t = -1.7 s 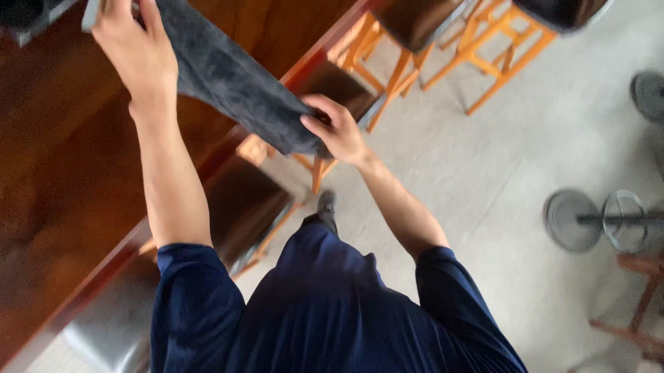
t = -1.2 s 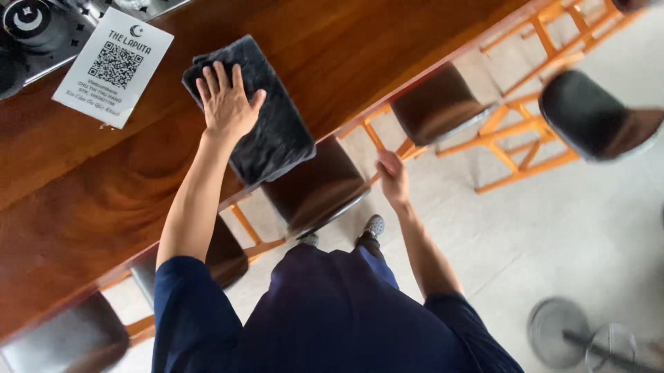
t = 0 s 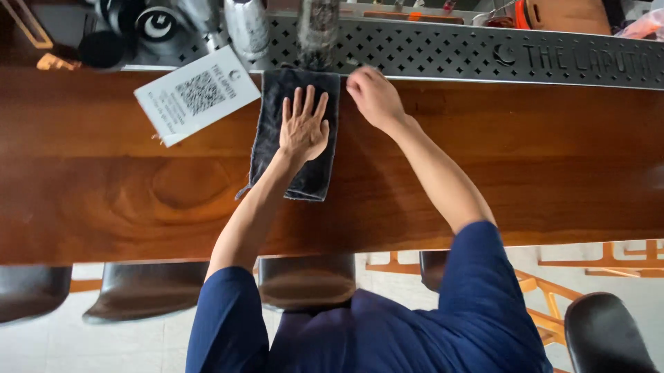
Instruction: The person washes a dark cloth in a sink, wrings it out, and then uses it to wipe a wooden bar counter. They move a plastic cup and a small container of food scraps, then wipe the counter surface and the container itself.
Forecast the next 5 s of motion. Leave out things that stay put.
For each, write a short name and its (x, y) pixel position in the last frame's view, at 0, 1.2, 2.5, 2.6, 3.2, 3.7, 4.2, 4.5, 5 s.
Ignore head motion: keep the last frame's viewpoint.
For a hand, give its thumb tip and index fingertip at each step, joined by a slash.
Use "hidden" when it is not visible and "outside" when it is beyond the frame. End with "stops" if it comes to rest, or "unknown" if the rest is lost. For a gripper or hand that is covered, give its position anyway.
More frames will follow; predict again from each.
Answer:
dark grey cloth: (295, 135) (478, 198) (537, 131) (577, 138) (604, 113) (649, 194) (641, 185) stops
black bar stool with orange legs: (605, 337) (605, 337) (605, 337) (605, 337) (605, 337) (605, 337) (606, 352) (601, 354) (598, 274)
left hand: (325, 124)/(323, 93) (498, 202)/(504, 177) (563, 122)/(570, 101) (593, 141)/(604, 121) (623, 119)/(631, 98) (653, 207)/outside (654, 185)/(656, 158) (657, 185)/(658, 158) (657, 182)/(660, 154)
right hand: (350, 88)/(355, 88) (579, 212)/(584, 211) (616, 224)/(616, 224) (611, 220)/(611, 219) (609, 226)/(608, 226) (629, 324)/(622, 314) outside outside (651, 313)/(647, 323)

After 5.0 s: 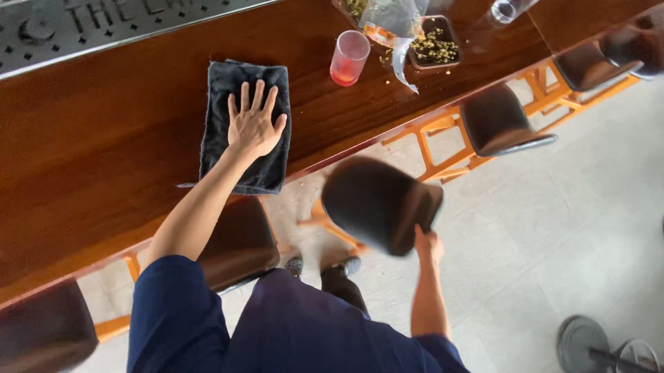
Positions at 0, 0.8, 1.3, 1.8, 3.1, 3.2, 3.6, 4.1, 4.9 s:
black bar stool with orange legs: (376, 205) (397, 180) stops
plastic cup with red drink: (349, 58) (349, 58) (344, 46) outside outside stops
clear plastic bag: (392, 21) (392, 21) (392, 21) (392, 21) (379, 20) (377, 20) (384, 6) outside outside
brown container of food scraps: (351, 8) (351, 8) (351, 8) (351, 8) (346, 3) (343, 3) (338, 22) (265, 36) (71, 54)
left hand: (283, 116)/(272, 85) (312, 112)/(292, 71) (352, 64)/(338, 21) outside (334, 1)/(325, 12) (330, 3)/(323, 12) (316, 14)/(315, 14) (229, 38)/(232, 31) (33, 66)/(22, 68)
right hand: (417, 225)/(425, 233) (451, 170)/(456, 173) (450, 104)/(446, 97) (418, 79)/(415, 71) (409, 9)/(422, 11) (404, 10)/(419, 9) outside outside (116, 6)/(116, 12)

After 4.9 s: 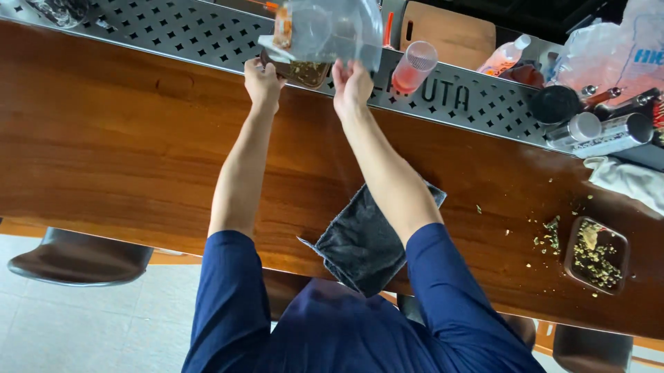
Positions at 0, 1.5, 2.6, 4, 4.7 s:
clear plastic bag: (327, 31) (326, 55) stops
brown container of food scraps: (301, 68) (324, 61) stops
square brown container of food scraps: (597, 256) (601, 243) (606, 232) (228, 49) (216, 72)
left hand: (271, 63)/(263, 58) (561, 236)/(549, 221) (546, 217)/(542, 209) (194, 66)/(197, 65) (172, 97)/(175, 103)
right hand: (357, 56)/(353, 59) (628, 278)/(618, 281) (620, 261)/(623, 256) (410, 130)/(408, 122) (430, 118)/(433, 114)

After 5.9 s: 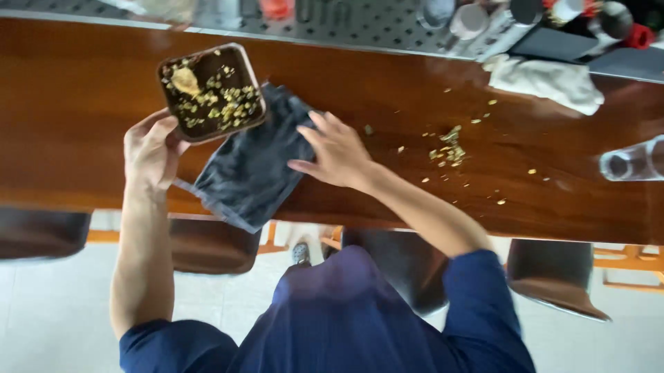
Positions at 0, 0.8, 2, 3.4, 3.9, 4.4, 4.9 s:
dark grey cloth: (257, 161) (319, 215) (529, 149) (403, 193) (402, 226) (421, 214) (366, 206)
square brown container of food scraps: (212, 92) (186, 167) (368, 243) (382, 231) (372, 233) (362, 234) (359, 236)
left hand: (170, 118)/(179, 108) (151, 201)/(164, 188) (351, 263)/(349, 248) (361, 239)/(361, 224) (350, 247)/(350, 232) (339, 248)/(338, 232) (333, 245)/(336, 230)
right hand: (295, 161)/(307, 122) (335, 236)/(331, 228) (500, 143)/(504, 125) (409, 194)/(408, 208) (416, 221)/(410, 229) (436, 193)/(430, 192) (349, 228)/(341, 215)

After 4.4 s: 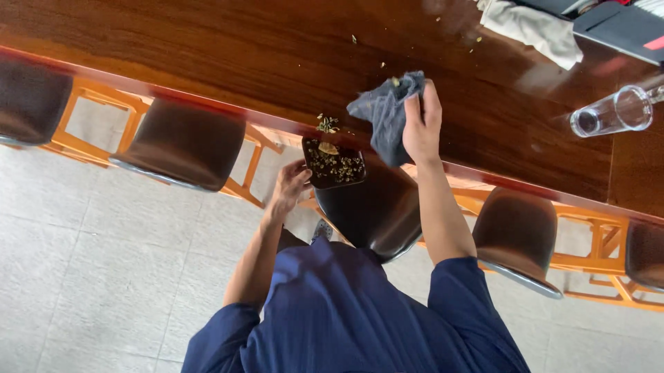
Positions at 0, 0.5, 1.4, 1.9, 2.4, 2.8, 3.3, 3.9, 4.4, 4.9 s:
dark grey cloth: (389, 114) (339, 115) (507, 53) (445, 25) (336, 59) (285, 98) (265, 104) (237, 72) (281, 65) (244, 81)
square brown container of food scraps: (334, 163) (332, 163) (307, 147) (285, 139) (275, 138) (271, 144) (268, 150) (234, 140) (255, 150) (236, 143)
left hand: (309, 170)/(311, 159) (304, 165)/(309, 155) (282, 156)/(285, 145) (261, 149)/(267, 139) (256, 149)/(263, 140) (255, 156)/(261, 146) (253, 160)/(260, 148) (226, 153)/(231, 140) (241, 165)/(245, 151) (226, 157)/(232, 144)
right hand: (406, 92)/(400, 93) (319, 131)/(313, 115) (493, 40)/(502, 27) (430, 23)/(430, 7) (322, 69)/(314, 53) (274, 111)/(264, 98) (275, 100)/(265, 89) (232, 77)/(223, 70) (297, 60)/(291, 47) (236, 92)/(230, 91)

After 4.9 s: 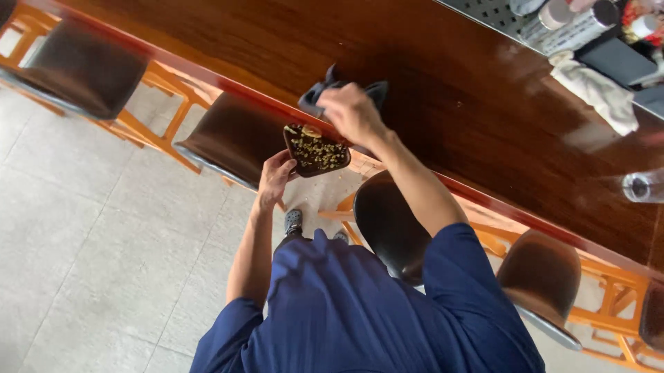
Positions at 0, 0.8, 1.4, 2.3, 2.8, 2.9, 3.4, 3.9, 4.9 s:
dark grey cloth: (337, 96) (449, 101) (358, 158) (450, 74) (426, 32) (424, 31) (422, 32) (421, 31) (432, 33)
square brown container of food scraps: (316, 151) (350, 161) (338, 168) (341, 120) (378, 93) stops
left hand: (293, 161)/(299, 149) (322, 166)/(325, 155) (318, 176)/(323, 165) (306, 132)/(314, 118) (344, 94)/(348, 86) (347, 92)/(349, 81) (408, 81)/(402, 71) (396, 82)/(389, 79) (382, 81)/(393, 67)
right hand: (327, 105)/(322, 103) (437, 107)/(439, 95) (369, 155)/(364, 145) (490, 61)/(464, 39) (454, 28)/(456, 4) (457, 27)/(461, 1) (458, 26)/(449, 2) (454, 21)/outside (474, 27)/(447, 7)

